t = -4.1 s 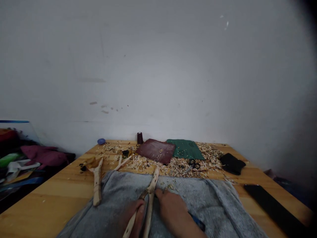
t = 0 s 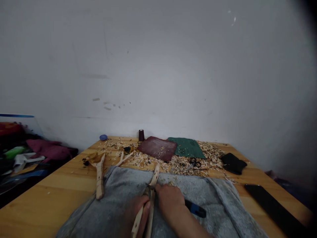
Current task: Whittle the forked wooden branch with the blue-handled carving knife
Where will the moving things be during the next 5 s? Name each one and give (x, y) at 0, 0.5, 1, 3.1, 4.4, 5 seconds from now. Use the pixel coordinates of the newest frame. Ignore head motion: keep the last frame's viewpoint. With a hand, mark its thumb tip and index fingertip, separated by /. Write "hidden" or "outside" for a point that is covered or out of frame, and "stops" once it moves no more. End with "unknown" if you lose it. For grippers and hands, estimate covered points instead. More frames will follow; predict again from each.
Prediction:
blue-handled carving knife: (191, 207) (191, 203) (192, 209) (186, 208) (188, 213) (194, 219)
right hand: (163, 193)/(157, 191) (163, 189)/(157, 187) (164, 194)/(157, 190) (161, 190)/(157, 187) (161, 193)/(156, 191) (163, 200)/(156, 193)

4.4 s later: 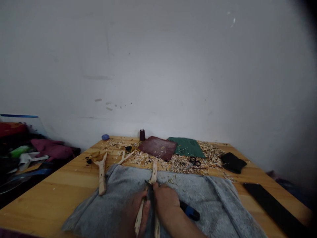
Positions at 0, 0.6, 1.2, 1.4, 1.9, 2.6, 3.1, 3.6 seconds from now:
blue-handled carving knife: (187, 209) (193, 214) (192, 217) (191, 215) (186, 203) (190, 213) (188, 207) (191, 211)
right hand: (161, 190)/(156, 188) (163, 197)/(157, 190) (163, 198)/(156, 192) (162, 197)/(155, 191) (161, 188)/(157, 186) (161, 195)/(156, 191) (162, 191)/(157, 188) (162, 196)/(156, 193)

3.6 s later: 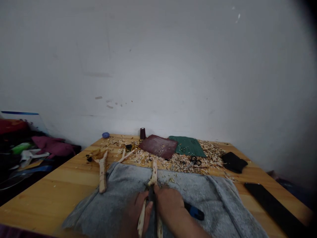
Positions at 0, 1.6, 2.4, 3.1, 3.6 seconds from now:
blue-handled carving knife: (191, 210) (191, 209) (190, 205) (189, 203) (194, 205)
right hand: (162, 195)/(156, 191) (164, 191)/(159, 188) (165, 188)/(160, 186) (161, 191)/(156, 187) (169, 189)/(163, 186)

